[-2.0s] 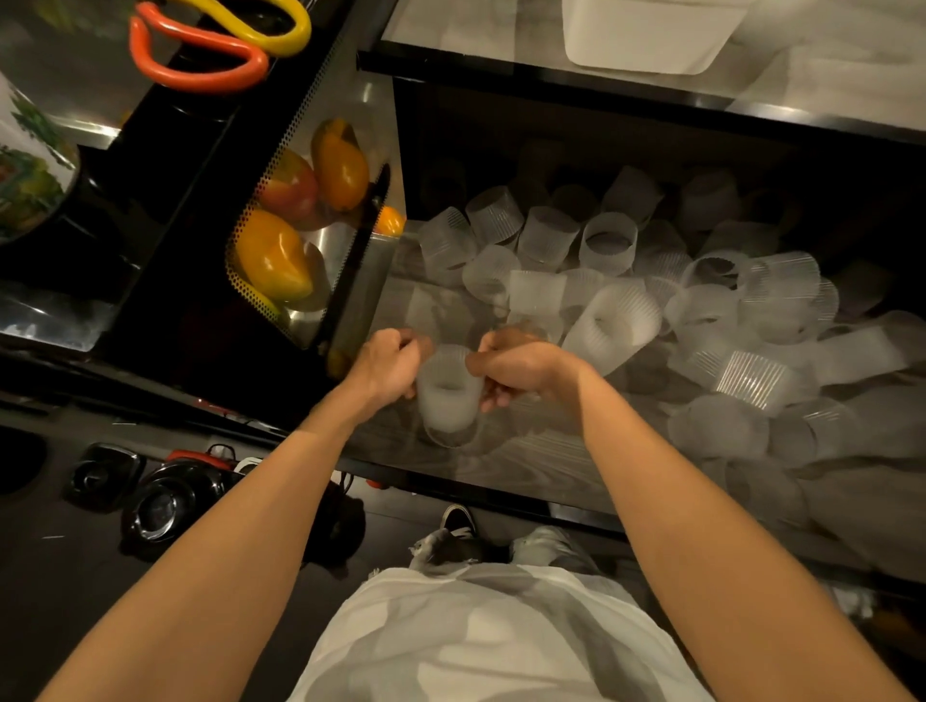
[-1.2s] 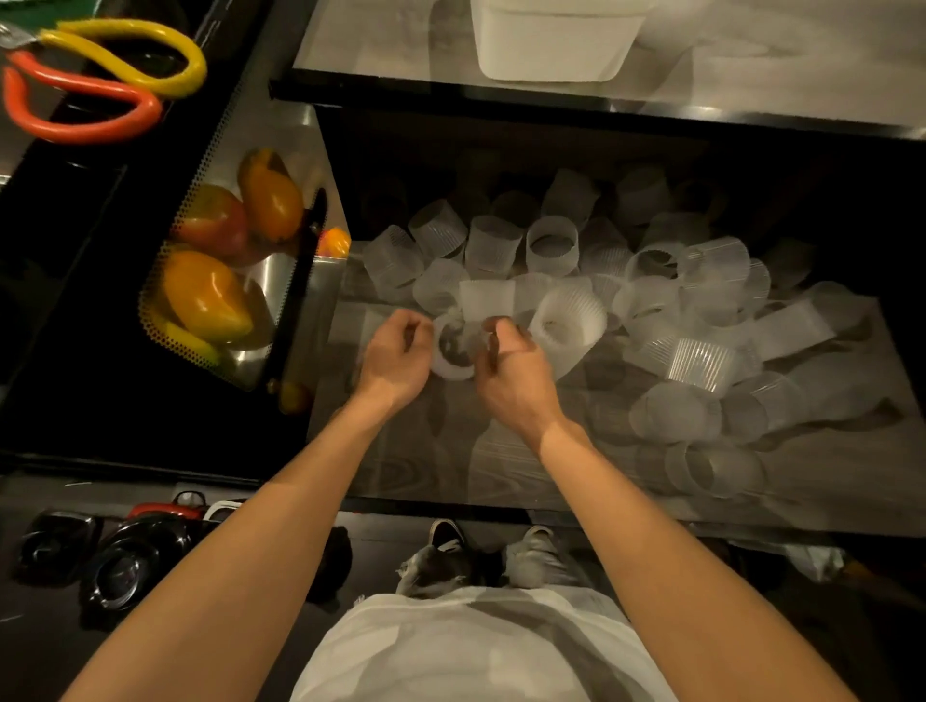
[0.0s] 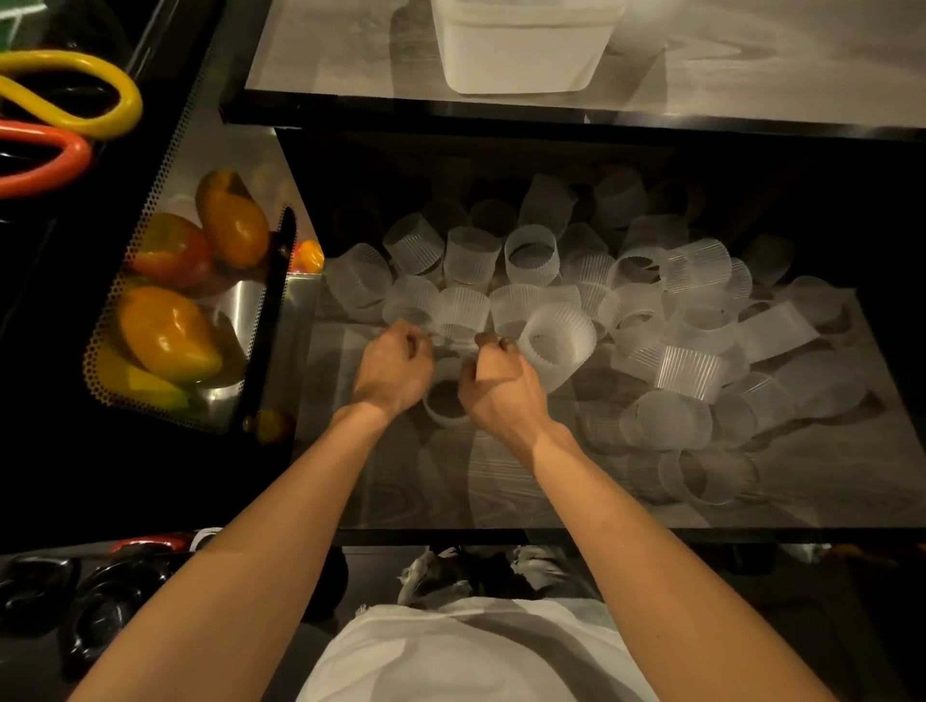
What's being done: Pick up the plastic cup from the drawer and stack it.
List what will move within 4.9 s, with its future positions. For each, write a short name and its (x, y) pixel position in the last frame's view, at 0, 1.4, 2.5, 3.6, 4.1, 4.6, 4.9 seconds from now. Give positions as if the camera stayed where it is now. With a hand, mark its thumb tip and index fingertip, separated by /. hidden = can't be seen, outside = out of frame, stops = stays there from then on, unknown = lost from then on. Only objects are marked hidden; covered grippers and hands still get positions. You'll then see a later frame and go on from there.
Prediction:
short stack of translucent cups: (447, 400) (447, 400) (447, 400) (465, 362) (586, 297) (569, 308) hidden
ribbed translucent plastic cup: (462, 311) (468, 316) (447, 302) (465, 348) hidden hidden hidden
ribbed translucent plastic cup: (690, 373) (690, 373) (690, 373) (690, 373) (690, 373) (665, 365) (650, 360)
left hand: (423, 336)/(426, 336) (432, 336)/(426, 330) (419, 324)/(421, 297) (432, 320)/(444, 325) (557, 273)/(564, 268) (547, 284)/(532, 281) (671, 341)/(679, 344)
right hand: (470, 366)/(479, 347) (467, 357)/(475, 325) (445, 331)/(468, 272) (462, 383)/(487, 314) (593, 323)/(617, 275) (577, 345)/(600, 308) (705, 353)/(703, 340)

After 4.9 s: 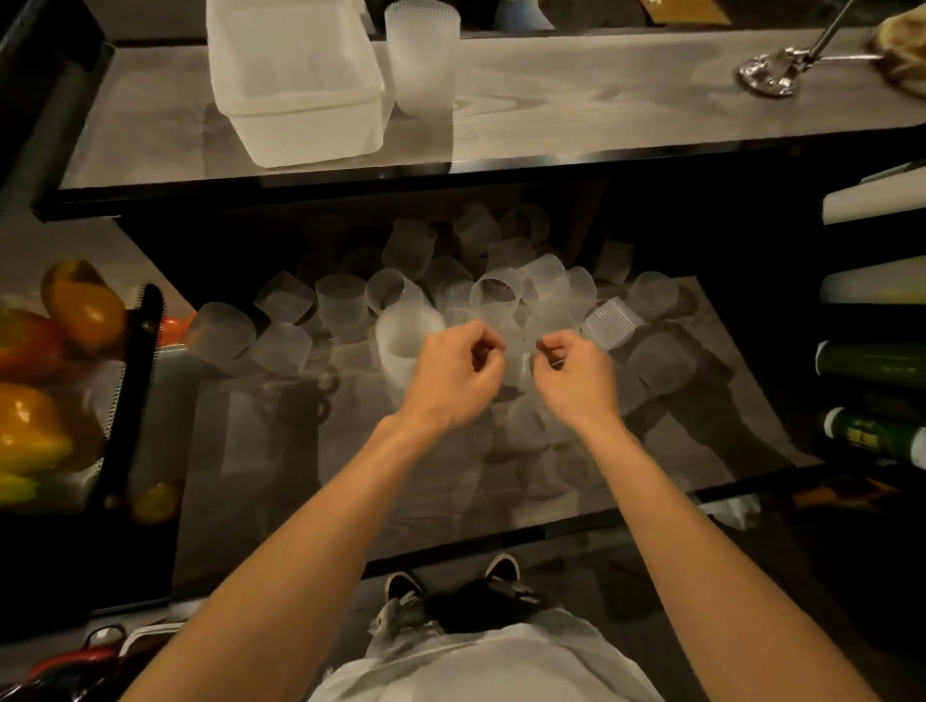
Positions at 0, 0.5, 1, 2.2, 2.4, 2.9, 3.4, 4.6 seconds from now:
ribbed translucent plastic cup: (518, 368) (540, 379) (555, 376) (528, 402) (525, 403) (530, 401) (527, 399) (610, 403)
ribbed translucent plastic cup: (627, 388) (627, 388) (627, 388) (627, 388) (627, 388) (627, 388) (627, 388) (658, 440)
left hand: (493, 349)/(501, 351) (537, 384)/(516, 356) (554, 396)/(533, 331) (542, 429)/(522, 376) (539, 426)/(519, 376) (545, 428)/(522, 386) (547, 427)/(516, 380) (642, 444)/(626, 406)
right hand: (536, 355)/(538, 344) (570, 382)/(574, 367) (577, 401)/(581, 366) (552, 431)/(555, 389) (546, 432)/(550, 391) (552, 430)/(553, 402) (553, 426)/(555, 376) (671, 449)/(688, 458)

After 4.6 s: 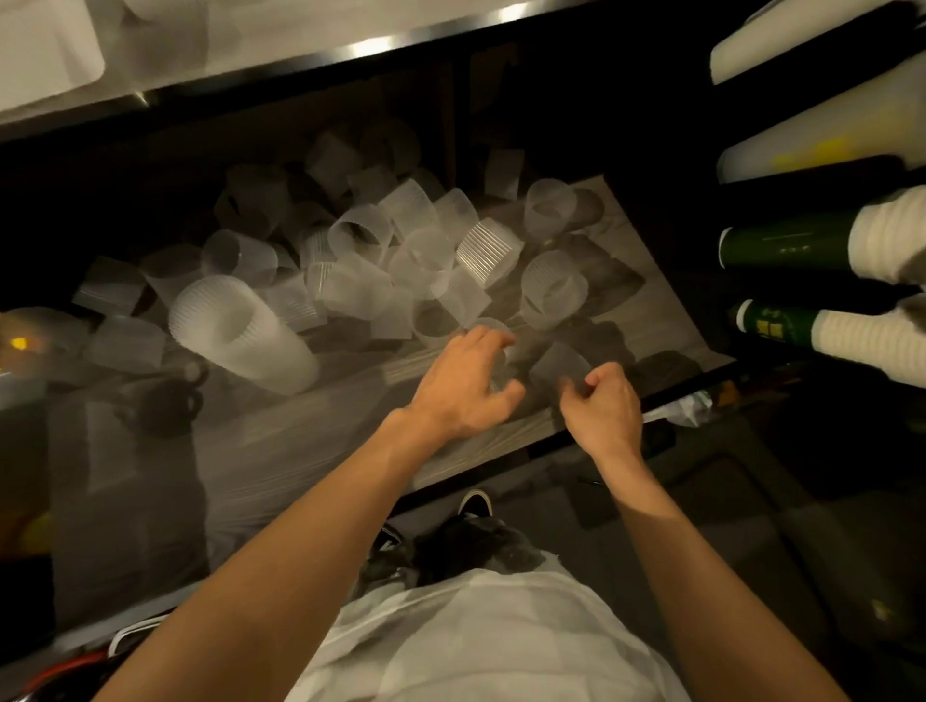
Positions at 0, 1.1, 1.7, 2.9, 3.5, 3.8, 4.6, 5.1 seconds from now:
ribbed translucent plastic cup: (558, 369) (462, 389) (471, 392) (487, 364) (490, 381) stops
ribbed translucent plastic cup: (554, 287) (554, 287) (554, 287) (554, 287) (558, 275) (568, 270) (568, 292) (510, 328)
left hand: (518, 383)/(507, 343) (467, 420)/(454, 361) (471, 425)/(460, 367) (476, 388)/(476, 355) (555, 309)/(531, 283) (560, 276)/(530, 254) (567, 309)/(541, 299) (495, 320)/(484, 317)
right hand: (565, 379)/(584, 384) (476, 423)/(487, 378) (488, 421)/(496, 386) (509, 388)/(508, 340) (579, 267)/(586, 263) (585, 290)/(599, 248) (577, 326)/(583, 277) (521, 368)/(527, 317)

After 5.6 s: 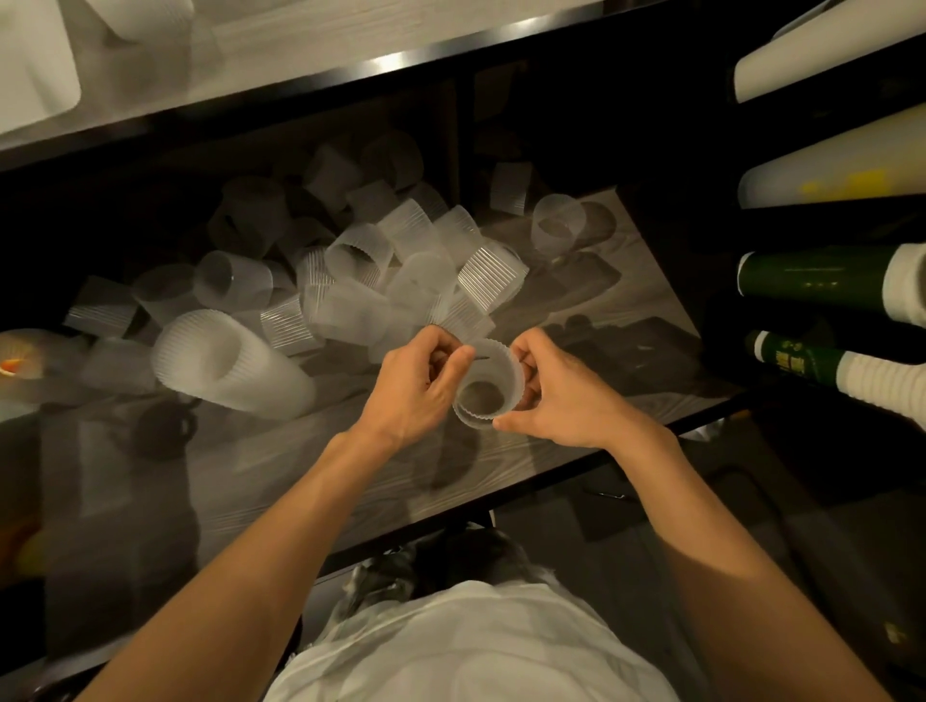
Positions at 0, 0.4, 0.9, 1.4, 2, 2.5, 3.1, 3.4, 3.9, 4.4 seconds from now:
left hand: (469, 346)/(460, 361) (472, 356)/(464, 367) (451, 334)/(455, 327) (487, 304)/(477, 275) (490, 300)/(479, 267) (500, 284)/(471, 236) (501, 277)/(474, 232) (501, 284)/(478, 244) (467, 292)/(478, 289) (371, 430)/(366, 433)
right hand: (493, 424)/(510, 366) (496, 435)/(512, 377) (522, 383)/(521, 322) (531, 302)/(519, 250) (537, 301)/(526, 271) (531, 277)/(519, 243) (532, 275)/(520, 255) (524, 286)/(524, 272) (490, 284)/(482, 281) (387, 398)/(383, 398)

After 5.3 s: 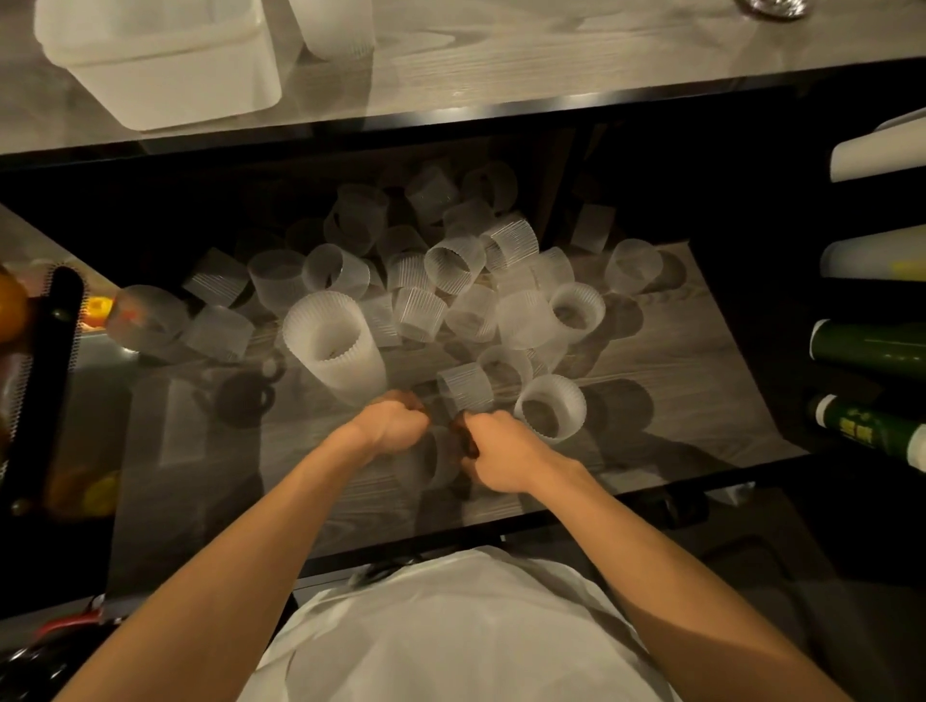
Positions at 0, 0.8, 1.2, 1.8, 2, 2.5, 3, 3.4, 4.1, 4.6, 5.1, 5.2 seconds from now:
ribbed translucent plastic cup: (427, 457) (439, 431) (438, 442) (438, 442) (438, 442) hidden hidden hidden hidden hidden hidden hidden
ribbed translucent plastic cup: (464, 388) (464, 388) (471, 372) (473, 374) (457, 394) (421, 424) (441, 400) (527, 343) (555, 382) (552, 393) hidden hidden
ribbed translucent plastic cup: (524, 318) (524, 318) (524, 318) (524, 318) (524, 318) (524, 318) (524, 318) (524, 318) (524, 318) (532, 322) (542, 310) (550, 321)
left hand: (417, 419)/(428, 419) (444, 391)/(446, 373) (447, 379)/(454, 365) (453, 379)/(470, 364) (438, 411)/(450, 389) (419, 453)/(396, 397) (440, 424)/(419, 372) (505, 362)/(508, 317) (539, 380)/(543, 365) (508, 340)/(496, 326) (522, 298)/(518, 286) (525, 292)/(525, 295)
right hand: (459, 459)/(463, 435) (463, 449)/(481, 382) (462, 441)/(476, 414) (464, 408)/(495, 333) (445, 421)/(465, 354) (445, 451)/(439, 393) (461, 423)/(459, 375) (555, 353)/(555, 330) (587, 387)/(589, 375) (577, 333)/(572, 320) (576, 289)/(566, 281) (585, 288)/(577, 303)

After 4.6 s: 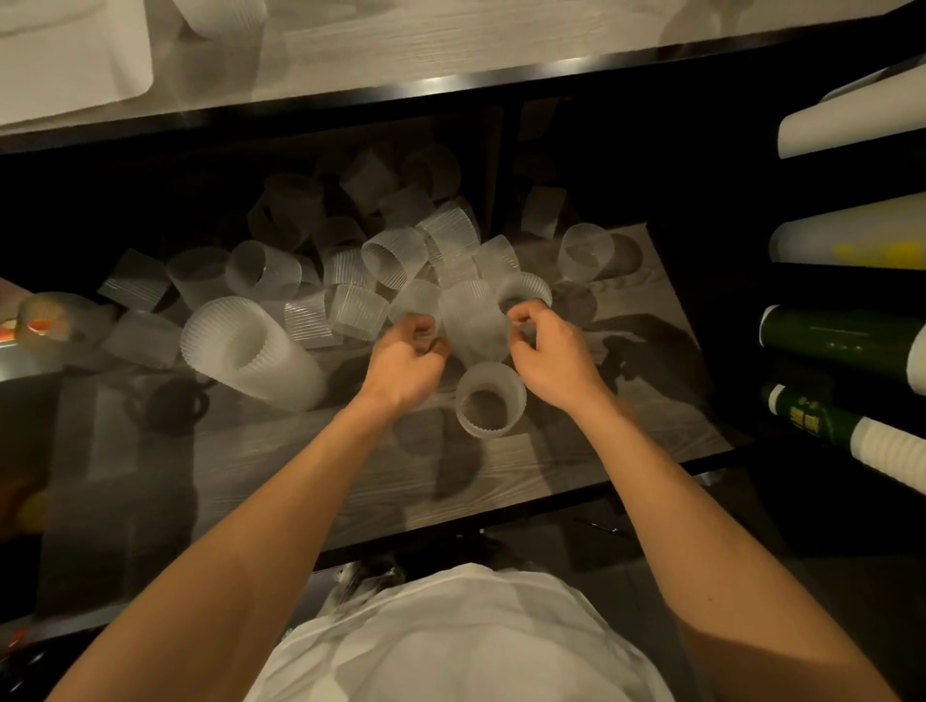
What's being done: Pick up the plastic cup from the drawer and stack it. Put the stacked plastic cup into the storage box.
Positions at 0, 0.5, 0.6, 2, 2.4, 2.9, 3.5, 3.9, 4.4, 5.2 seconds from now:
tall stack of translucent cups: (252, 355) (252, 355) (252, 355) (252, 355) (252, 355) (252, 355) (252, 355) (244, 342) (14, 59) hidden
ribbed translucent plastic cup: (491, 401) (491, 401) (491, 401) (491, 401) (473, 402) (346, 308) (186, 307) hidden hidden hidden
ribbed translucent plastic cup: (472, 318) (474, 307) (481, 320) (487, 399) hidden hidden hidden hidden hidden hidden
left hand: (445, 339)/(435, 323) (448, 297)/(445, 283) (449, 291)/(452, 293) (454, 365)/(454, 387) (472, 441)/(466, 368) (338, 342)/(318, 241) (190, 355)/(156, 256) (238, 397)/(223, 308) outside unknown
right hand: (514, 330)/(510, 316) (505, 285)/(496, 276) (511, 284)/(506, 300) (536, 380)/(521, 378) (495, 427)/(490, 374) (374, 325)/(366, 257) (220, 336)/(200, 269) (243, 378)/(228, 299) outside unknown

